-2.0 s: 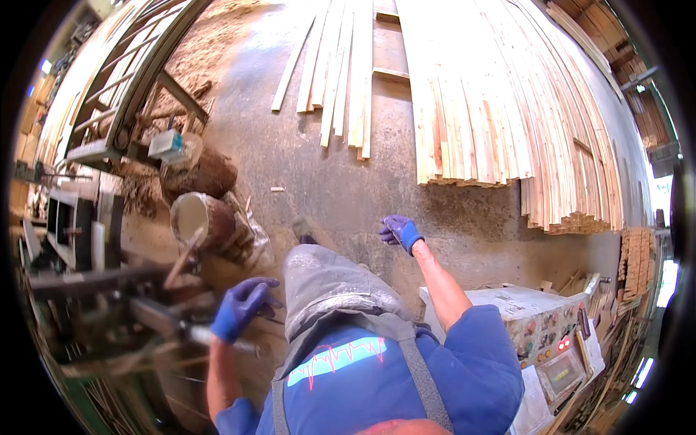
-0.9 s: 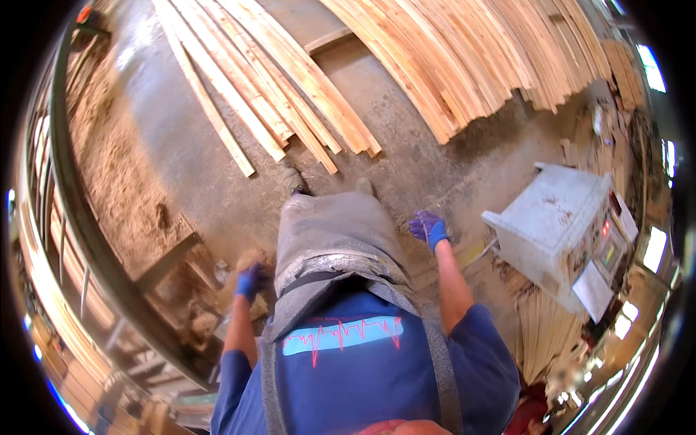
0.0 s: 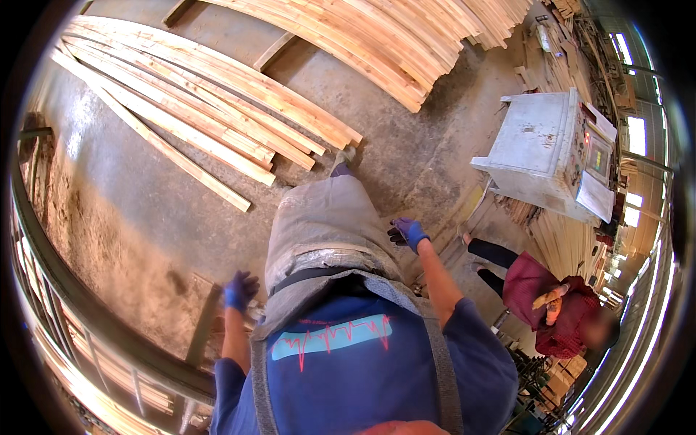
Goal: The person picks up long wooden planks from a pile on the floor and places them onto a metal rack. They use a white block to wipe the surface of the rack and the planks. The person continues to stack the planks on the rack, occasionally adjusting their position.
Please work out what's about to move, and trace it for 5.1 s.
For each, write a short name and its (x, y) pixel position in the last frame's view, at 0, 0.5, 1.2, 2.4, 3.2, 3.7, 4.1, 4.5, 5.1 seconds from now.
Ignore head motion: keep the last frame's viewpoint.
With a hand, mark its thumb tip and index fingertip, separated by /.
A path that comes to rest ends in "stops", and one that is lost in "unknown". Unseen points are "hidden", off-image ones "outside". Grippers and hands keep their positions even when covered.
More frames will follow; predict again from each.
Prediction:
long pale wooden plank: (174, 122) (174, 122) (174, 122) (174, 122) (174, 122) (168, 115) (139, 127) (128, 160) (93, 241)
left hand: (238, 271)/(249, 273) (222, 275)/(233, 273) (238, 291)/(249, 289) (232, 278)/(243, 278) (215, 242)/(208, 238) (218, 239)/(213, 235) (232, 237)/(232, 238) (187, 235)/(206, 215) (185, 349)/(192, 340)
right hand: (394, 220)/(390, 224) (380, 208)/(379, 213) (384, 205)/(383, 209) (369, 190)/(368, 195) (245, 192)/(251, 181) (254, 180)/(259, 162) (221, 196)/(224, 189) (219, 253)/(230, 245) (262, 196)/(267, 201)

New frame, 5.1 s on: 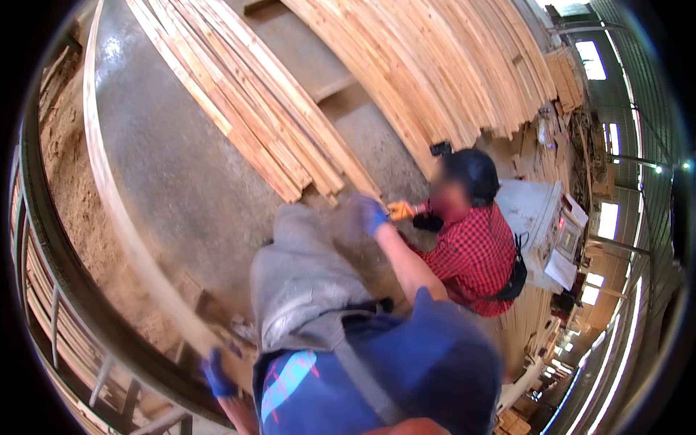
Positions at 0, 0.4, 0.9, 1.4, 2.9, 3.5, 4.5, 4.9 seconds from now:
long pale wooden plank: (107, 190) (48, 177) hidden hidden hidden hidden hidden hidden
long pale wooden plank: hidden hidden hidden hidden hidden hidden (347, 107) (312, 97)
left hand: (214, 350)/(218, 341) (242, 364)/(233, 359) (275, 380)/(265, 376) (254, 369)/(253, 372) (229, 385)/(230, 392) outside (175, 304)/(174, 295) (246, 232)/(244, 226)
right hand: (334, 217)/(334, 223) (187, 179)/(189, 183) (114, 211)/(118, 205) (85, 150)/(93, 162) (47, 268)/(55, 280) (51, 269)/(58, 272) (392, 230)/(419, 210) (406, 230)/(423, 224)

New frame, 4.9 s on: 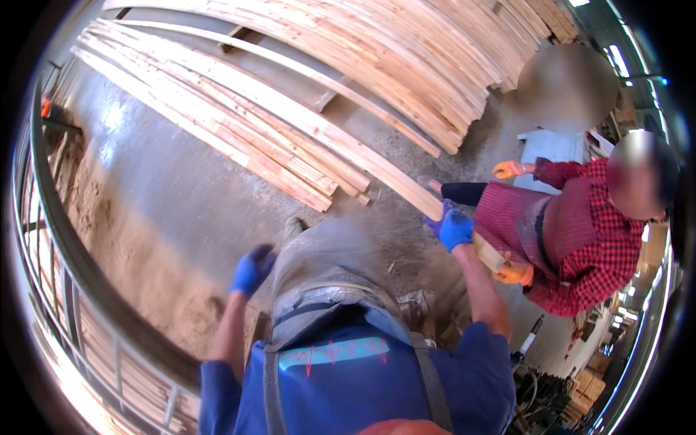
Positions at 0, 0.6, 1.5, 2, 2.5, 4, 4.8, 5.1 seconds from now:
long pale wooden plank: (299, 117) (293, 144) (282, 138) (299, 160) (302, 165) (288, 164) (274, 143) (278, 138)
long narrow wooden plank: (299, 67) (299, 67) (333, 86) (329, 134) (345, 133) stops
pair of long wooden planks: hidden hidden (306, 125) (306, 125) (306, 125) (317, 141) (304, 108) (331, 90)
left hand: (276, 255)/(274, 250) (367, 215)/(375, 216) (351, 213)/(361, 217) (350, 209)/(358, 216) (349, 211)/(358, 218) (336, 213)/(348, 219) (343, 204)/(347, 208) (354, 200)/(356, 201)
right hand: (426, 218)/(441, 207) (369, 198)/(370, 188) (415, 148)/(420, 149) (384, 166)/(388, 169) (383, 188)/(382, 188) (353, 186)/(354, 189) (361, 181)/(366, 186) (379, 178)/(384, 184)

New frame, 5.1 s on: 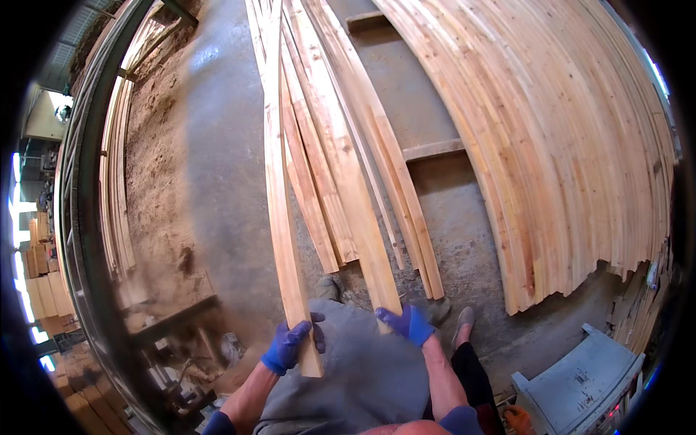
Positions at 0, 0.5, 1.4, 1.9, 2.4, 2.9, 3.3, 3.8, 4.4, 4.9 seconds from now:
long pale wooden plank: (275, 174) (276, 209) (266, 200) (274, 197) (287, 185) (210, 187) (109, 158) (112, 71) (115, 56) (141, 33)
pair of long wooden planks: (343, 158) (369, 189) (385, 207) (392, 207) (391, 176) (67, 242) (38, 198) (59, 74) (82, 48) (105, 24)
left hand: (307, 323)/(319, 320) (303, 331)/(312, 334) (298, 320)/(305, 326) (297, 308)/(302, 314) (314, 316)/(331, 321) (249, 372)/(240, 374) (148, 307)/(165, 306) (92, 339)/(105, 330) (90, 116)/(100, 120) (83, 184)/(85, 190)
right hand: (380, 310)/(387, 314) (389, 286)/(389, 288) (398, 264)/(399, 266) (401, 264)/(398, 266) (406, 289)/(403, 288) (255, 395)/(265, 377) (172, 374)/(193, 373) (128, 135)/(134, 147) (101, 157)/(107, 162) (145, 46)/(147, 56)

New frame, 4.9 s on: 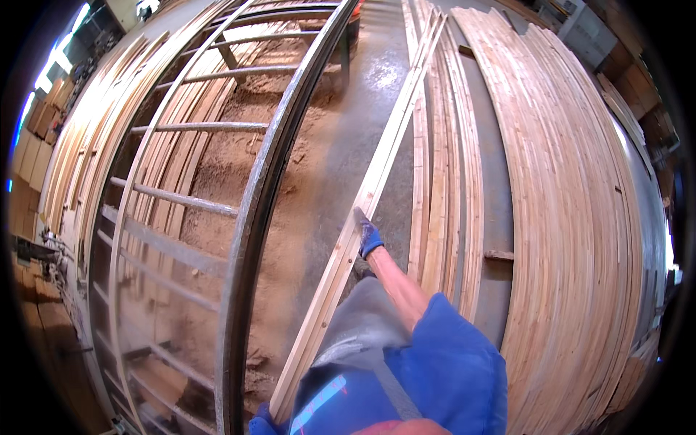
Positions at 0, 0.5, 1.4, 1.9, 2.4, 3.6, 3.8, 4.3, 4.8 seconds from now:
long pale wooden plank: (368, 190) (359, 126) (363, 103) (323, 72) (198, 143) (184, 296) (195, 312) (194, 238) (182, 182)
pair of long wooden planks: (376, 190) (373, 161) (390, 128) (353, 93) (264, 127) (198, 289) (203, 302) (205, 228) (205, 228)
left hand: (294, 419)/(265, 401) (289, 381)/(264, 369) (301, 413)/(280, 406) (287, 409)/(265, 400) outside/(233, 434) (191, 376)/(178, 372) (192, 377)/(177, 373) (202, 362)/(190, 359) (213, 349)/(205, 351)
right hand: (357, 209)/(347, 215) (337, 239)/(326, 250) (393, 185)/(370, 196) (355, 154)/(325, 168) (274, 169)/(244, 186) (219, 189)/(218, 192) (230, 186)/(223, 182) (230, 186)/(233, 189) (216, 192)/(220, 178)

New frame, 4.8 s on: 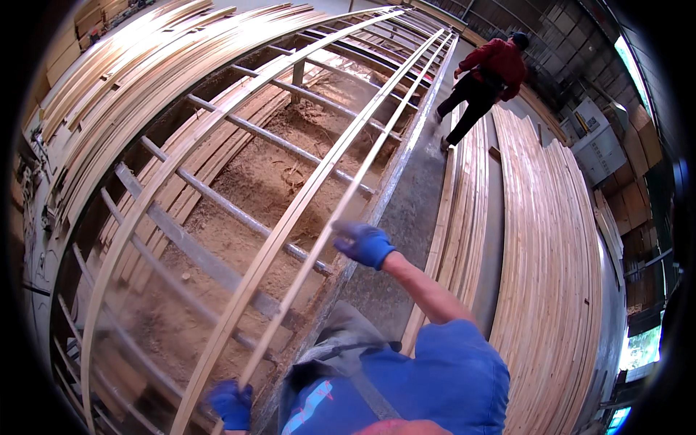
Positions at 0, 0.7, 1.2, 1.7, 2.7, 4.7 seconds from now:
long pale wooden plank: (332, 226) (291, 310) (336, 206) stops
pair of long wooden planks: (304, 198) (304, 198) (298, 215) (320, 191) (202, 339) hidden
left hand: (250, 389)/(237, 388) (278, 398)/(263, 391) (205, 376)/(210, 375) (219, 386)/(213, 379) (210, 359)/(188, 356) outside
right hand: (335, 241)/(336, 225) (296, 267)/(286, 252) (280, 265)/(280, 255) (323, 168)/(335, 175) (237, 306)/(210, 294) outside

